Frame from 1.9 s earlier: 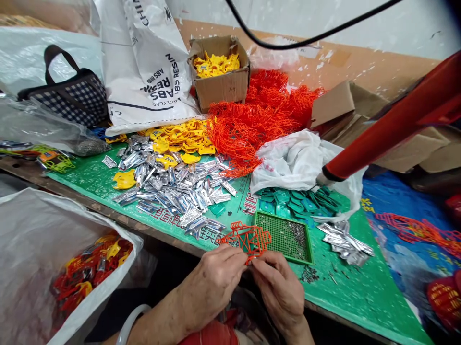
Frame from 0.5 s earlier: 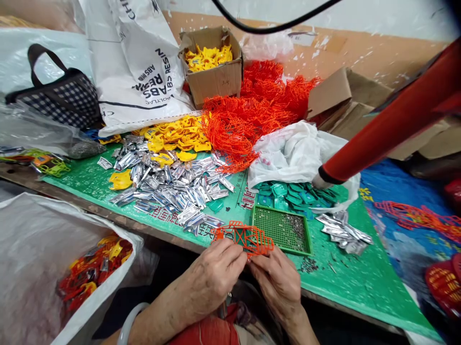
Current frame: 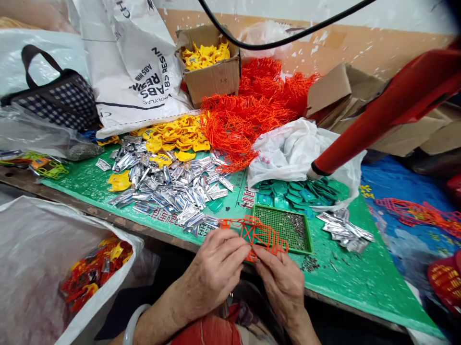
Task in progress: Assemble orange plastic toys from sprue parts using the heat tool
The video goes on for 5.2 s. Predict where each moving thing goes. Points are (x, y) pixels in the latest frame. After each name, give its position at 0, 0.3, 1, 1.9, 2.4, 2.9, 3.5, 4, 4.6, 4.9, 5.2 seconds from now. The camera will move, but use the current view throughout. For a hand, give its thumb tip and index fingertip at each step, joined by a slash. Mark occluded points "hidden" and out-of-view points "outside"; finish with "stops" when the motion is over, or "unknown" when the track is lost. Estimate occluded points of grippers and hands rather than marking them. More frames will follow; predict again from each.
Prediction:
orange plastic lattice toy frame: (252, 235) (255, 240) (258, 241) (255, 240) (249, 254) (249, 250) (251, 244) (255, 256) (235, 256) (241, 255) (242, 254)
red corded electric screwdriver: (378, 115) (378, 115) (378, 115) (378, 115) (378, 115) (378, 115) (378, 115) (378, 115) (378, 115) outside (436, 105)
silver toy side panel: hidden (252, 262) (261, 265) (257, 258) (253, 257) (251, 256) (253, 264) (254, 271) (234, 249) (240, 246) (242, 244)
left hand: (237, 259)/(251, 251) (233, 258)/(246, 252) (249, 264)/(256, 267) (245, 260)/(245, 272) (252, 272)/(257, 276) (252, 266)/(263, 274) (246, 276)/(262, 265) (250, 275)/(269, 266) (241, 247)/(242, 251) (250, 243)/(249, 245) (252, 239)/(253, 237)
right hand: (257, 258)/(250, 250) (265, 264)/(258, 257) (264, 261)/(263, 259) (259, 258)/(255, 262) (251, 259)/(246, 263) (253, 260)/(249, 252) (266, 274)/(262, 271) (259, 261)/(262, 254) (377, 209)/(403, 199) (365, 120)/(386, 89) (322, 146)/(331, 129)

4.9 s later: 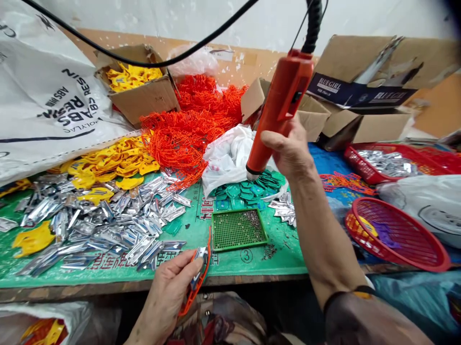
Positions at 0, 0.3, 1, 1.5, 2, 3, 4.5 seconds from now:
orange plastic lattice toy frame: (200, 275) (202, 273) (202, 274) (203, 274) (205, 263) stops
red corded electric screwdriver: (279, 112) (274, 122) (292, 180) (289, 183) (309, 170) (254, 202) (295, 187)
silver toy side panel: (198, 265) (200, 262) (201, 260) (203, 259) (204, 256) (202, 259) (197, 253)
left hand: (207, 259)/(210, 260) (208, 254)/(213, 250) (208, 254)/(215, 251) (212, 253)/(217, 250) (211, 253)/(219, 250) (210, 260)/(217, 264) (207, 250)/(209, 245)
right hand: (259, 130)/(270, 105) (241, 153)/(245, 138) (252, 196)/(265, 175) (251, 199)/(262, 190) (261, 194)/(271, 183) (214, 226)/(231, 176) (252, 202)/(264, 199)

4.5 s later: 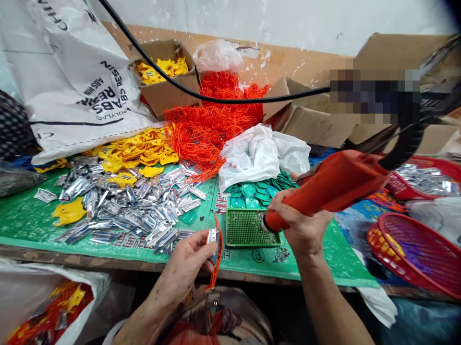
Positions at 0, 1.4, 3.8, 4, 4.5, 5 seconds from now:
red corded electric screwdriver: (328, 190) (329, 190) (297, 184) (273, 167) (319, 97) (319, 97)
silver toy side panel: (212, 243) (218, 250) (212, 248) (209, 248) (203, 242) (200, 248)
left hand: (222, 242)/(223, 238) (220, 243)/(223, 244) (217, 240)/(218, 235) (212, 239)/(210, 235) (208, 238)/(211, 222) (208, 226)/(211, 221)
right hand: (274, 200)/(286, 199) (272, 215)/(289, 192) (227, 218)/(240, 223) (240, 185)/(254, 179) (307, 213)/(296, 210) (302, 217)/(295, 218)

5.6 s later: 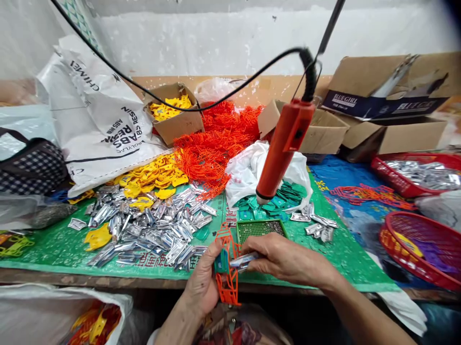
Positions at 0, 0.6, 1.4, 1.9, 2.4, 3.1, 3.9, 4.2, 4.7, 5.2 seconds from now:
orange plastic lattice toy frame: (227, 270) (228, 266) (223, 252) (227, 232) (234, 233) (233, 233) (238, 240) (238, 242) (236, 243) (235, 236)
silver toy side panel: (243, 261) (237, 245) (234, 244) (235, 228) (235, 232) (235, 246) (237, 259) (237, 264) (235, 266) (234, 255)
left hand: (226, 239)/(231, 237) (235, 245)/(232, 235) (227, 236)/(221, 231) (230, 240)/(223, 216) (230, 226)/(233, 234) (227, 237)/(237, 234) (222, 259)/(237, 253) (223, 266)/(238, 259) (222, 266)/(238, 264) (219, 255)/(231, 241)
right hand: (245, 267)/(239, 266) (234, 243)/(236, 238) (233, 237)/(232, 228) (236, 233)/(235, 233) (236, 238)/(241, 237) (245, 247)/(242, 244) (247, 262)/(244, 260) (249, 267)/(247, 267) (250, 266)/(247, 264) (248, 256)/(241, 253)

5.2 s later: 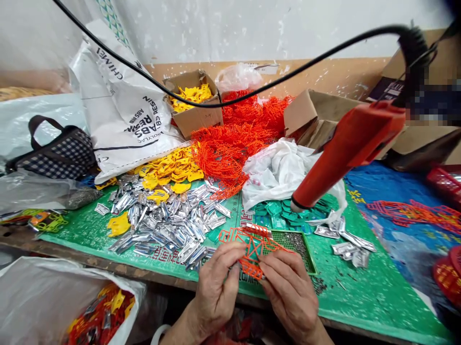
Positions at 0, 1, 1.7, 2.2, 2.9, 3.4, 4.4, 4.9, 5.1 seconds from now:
orange plastic lattice toy frame: (253, 249) (258, 248) (250, 281) (247, 288) (245, 287) (244, 290) (244, 287) stops
red corded electric screwdriver: (344, 155) (344, 155) (344, 155) (344, 155) (344, 155) (332, 136) (356, 212) stops
silver toy side panel: (256, 229) (263, 233) (241, 261) hidden hidden hidden hidden hidden hidden
silver toy side panel: (251, 271) (252, 271) (249, 305) (251, 293) (243, 275) (240, 277) (242, 272) stops
left hand: (233, 267)/(249, 256) (237, 271)/(246, 269) (252, 302)/(256, 326) (253, 305)/(262, 326) (246, 285)/(255, 288) (245, 289)/(252, 292) unknown
right hand: (266, 275)/(258, 270) (269, 276)/(261, 271) (259, 294)/(259, 304) (255, 292)/(255, 299) (353, 206)/(395, 183) (290, 175)/(301, 159) (296, 230)/(305, 231) (295, 232)/(304, 233) (296, 232)/(306, 227)

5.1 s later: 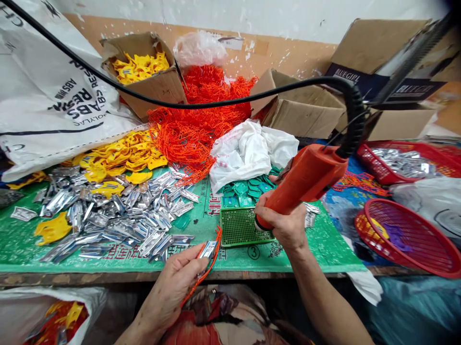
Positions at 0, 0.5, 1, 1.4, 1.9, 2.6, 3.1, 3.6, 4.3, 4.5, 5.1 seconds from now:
red corded electric screwdriver: (301, 184) (316, 176) (284, 195) (271, 198) (274, 196) (278, 195) (298, 193) (324, 187) (319, 190) (319, 191) (326, 196)
left hand: (211, 258)/(223, 255) (212, 259)/(222, 260) (215, 261)/(224, 258) (214, 262)/(218, 262) (214, 261)/(220, 256) (214, 261)/(221, 255) (212, 256)/(219, 247) (209, 245)/(212, 237) stops
right hand: (255, 207)/(264, 201) (262, 203)/(268, 199) (229, 227)/(253, 168) (214, 233)/(241, 175) (216, 232)/(240, 176) (211, 238)/(224, 209) (229, 228)/(253, 175) (263, 214)/(270, 212) (264, 212)/(272, 209) (264, 211)/(272, 209) (266, 215)/(277, 204)

